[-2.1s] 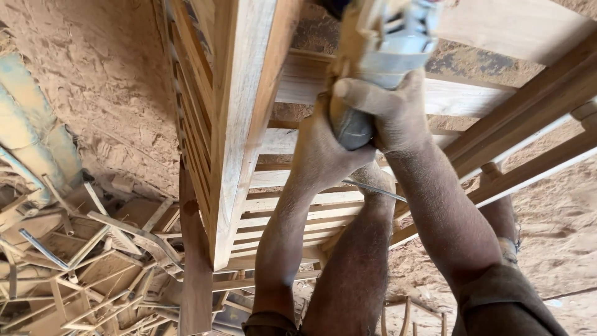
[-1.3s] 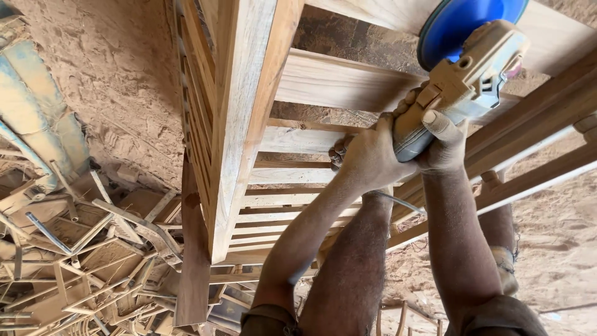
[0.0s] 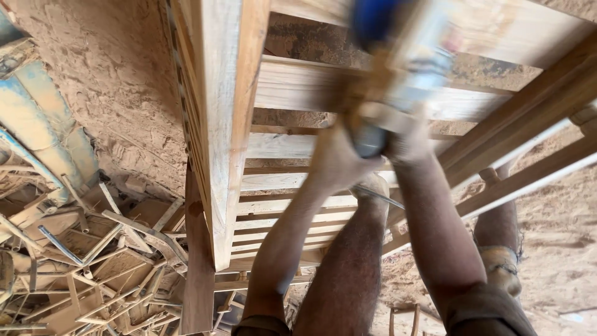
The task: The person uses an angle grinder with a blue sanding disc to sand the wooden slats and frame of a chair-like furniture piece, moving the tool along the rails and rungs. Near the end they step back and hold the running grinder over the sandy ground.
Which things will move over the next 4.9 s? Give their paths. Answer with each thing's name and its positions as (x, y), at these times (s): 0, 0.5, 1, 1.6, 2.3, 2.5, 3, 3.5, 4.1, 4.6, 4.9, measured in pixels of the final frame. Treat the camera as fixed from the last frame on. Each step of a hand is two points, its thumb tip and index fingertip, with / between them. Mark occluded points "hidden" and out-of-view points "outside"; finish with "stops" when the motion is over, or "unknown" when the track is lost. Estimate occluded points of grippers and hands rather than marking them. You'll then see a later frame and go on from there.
angle grinder with blue sanding disc: (396, 67) (465, 86) (411, 73) (461, 82) (401, 66) (345, 68) (396, 90) (489, 113) (381, 66) (493, 87) (525, 94)
left hand: (386, 157)/(361, 119) (438, 158)/(408, 118) (398, 152)/(375, 110) (429, 158)/(400, 109) (383, 154)/(358, 113) (362, 155)/(328, 110) (394, 162)/(361, 122) (437, 173)/(420, 132) (389, 153)/(369, 119) (442, 156)/(427, 114) (463, 163)/(444, 118)
right hand: (367, 112)/(371, 75) (440, 120)/(440, 81) (385, 113)/(394, 62) (434, 112)/(436, 73) (366, 107)/(375, 57) (312, 115)/(327, 67) (368, 130)/(380, 79) (473, 128)/(472, 99) (363, 116)/(368, 83) (481, 110)/(480, 77) (523, 109)/(509, 81)

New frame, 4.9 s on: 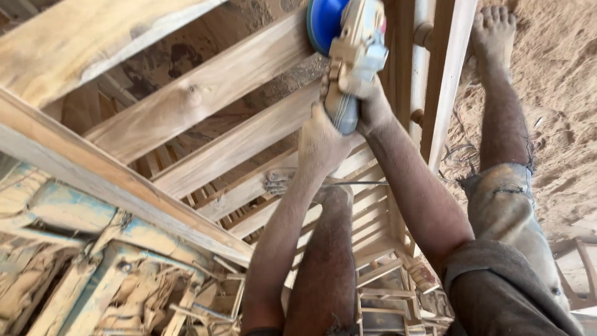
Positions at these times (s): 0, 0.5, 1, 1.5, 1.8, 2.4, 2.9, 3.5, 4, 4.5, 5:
angle grinder with blue sanding disc: (356, 58) (351, 84) (333, 76) (334, 73) (340, 81) (346, 82) (346, 80) (339, 75) (255, 121) (327, 68) (244, 116)
left hand: (362, 135)/(327, 109) (356, 152)/(325, 125) (343, 145)/(308, 109) (347, 143)/(313, 116) (356, 145)/(319, 117) (359, 146)/(323, 123) (359, 146)/(323, 119) (354, 141)/(323, 120) (318, 155)/(290, 142) (349, 137)/(315, 109) (309, 151)/(276, 135)
right hand: (340, 86)/(332, 62) (341, 103)/(331, 82) (315, 101)/(314, 74) (312, 101)/(313, 70) (338, 89)/(324, 78) (331, 105)/(323, 81) (327, 110)/(323, 83) (316, 110)/(312, 84) (257, 166)/(246, 134) (298, 107)/(295, 80) (242, 163)/(232, 137)

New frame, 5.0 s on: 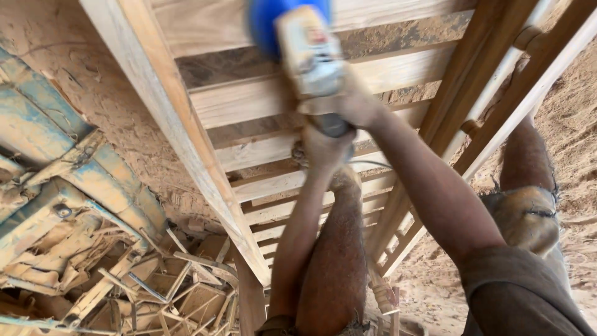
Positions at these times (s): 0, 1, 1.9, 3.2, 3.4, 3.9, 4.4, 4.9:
angle grinder with blue sanding disc: (312, 63) (530, 25) outside outside outside outside outside outside
left hand: (359, 127)/(326, 101) (480, 171)/(429, 111) (312, 57)/(274, 28) (355, 91)/(319, 52) (314, 69)/(282, 43) (324, 76)/(291, 43) (374, 80)/(339, 40) (396, 66)/(353, 32)
right hand: (302, 109)/(297, 78) (470, 122)/(464, 55) outside (283, 24)/outside (222, 17)/outside (240, 12)/outside outside (333, 16)/outside

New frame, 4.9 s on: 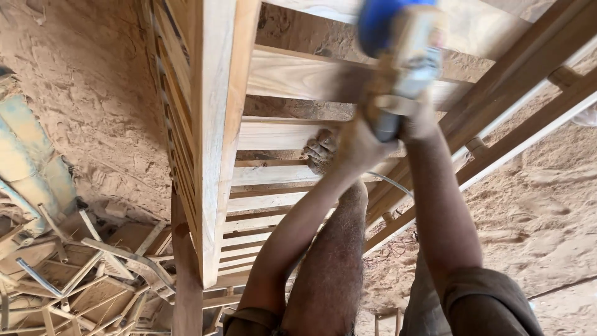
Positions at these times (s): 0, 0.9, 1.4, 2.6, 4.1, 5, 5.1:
angle grinder with blue sanding disc: (408, 67) (447, 84) (394, 53) (325, 68) (470, 96) (449, 74) (447, 75)
left hand: (404, 141)/(375, 102) (429, 145)/(400, 96) (382, 130)/(355, 88) (358, 137)/(334, 108) (419, 156)/(402, 116) (404, 142)/(387, 101) (406, 140)/(389, 96)
right hand: (383, 103)/(382, 65) (426, 104)/(427, 71) (373, 81)/(371, 62) (324, 114)/(327, 79) (485, 102)/(476, 81) (458, 91)/(464, 56) (459, 92)/(461, 56)

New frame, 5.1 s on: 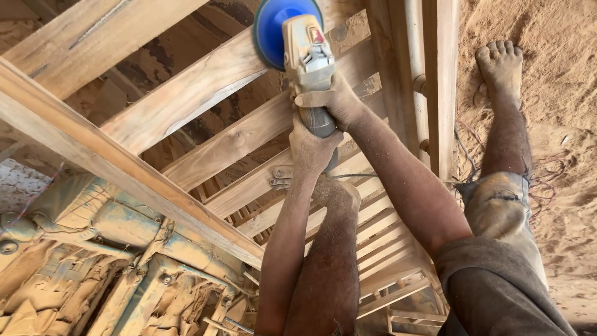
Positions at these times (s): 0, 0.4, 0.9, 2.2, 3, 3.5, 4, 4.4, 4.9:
angle grinder with blue sanding disc: (309, 63) (343, 32) (351, 77) (343, 46) (352, 55) (244, 110) (344, 44) (288, 64) (241, 107)
left hand: (342, 127)/(305, 102) (362, 111)/(324, 81) (366, 140)/(330, 115) (363, 118)/(332, 98) (374, 118)/(341, 96) (312, 142)/(282, 130) (374, 112)/(337, 91) (332, 125)/(299, 105) (311, 138)/(276, 130)
right hand: (285, 96)/(285, 56) (317, 52)/(314, 36) (335, 99)/(329, 79) (314, 74)/(310, 47) (332, 84)/(326, 64) (243, 154)/(232, 120) (313, 82)/(308, 62) (256, 106)/(255, 79) (238, 155)/(230, 127)

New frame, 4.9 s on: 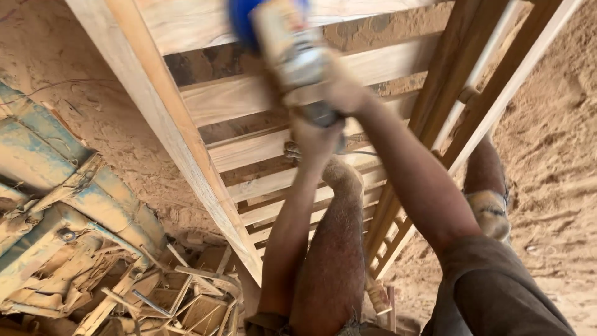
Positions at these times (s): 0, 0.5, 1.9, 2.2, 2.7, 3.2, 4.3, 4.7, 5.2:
angle grinder with blue sanding disc: (294, 54) (462, 51) outside outside outside outside outside outside outside
left hand: (344, 115)/(309, 94) (450, 131)/(413, 90) (476, 118)/(447, 40) (421, 91)/(357, 26) (323, 41)/(281, 11) (318, 74)/(275, 43) (356, 70)/(314, 28) (311, 50)/(261, 15) (395, 61)/(358, 15)
right hand: (284, 103)/(281, 71) (436, 92)/(430, 42) (466, 54)/outside (353, 28)/outside outside (215, 43)/outside outside (225, 13)/outside outside

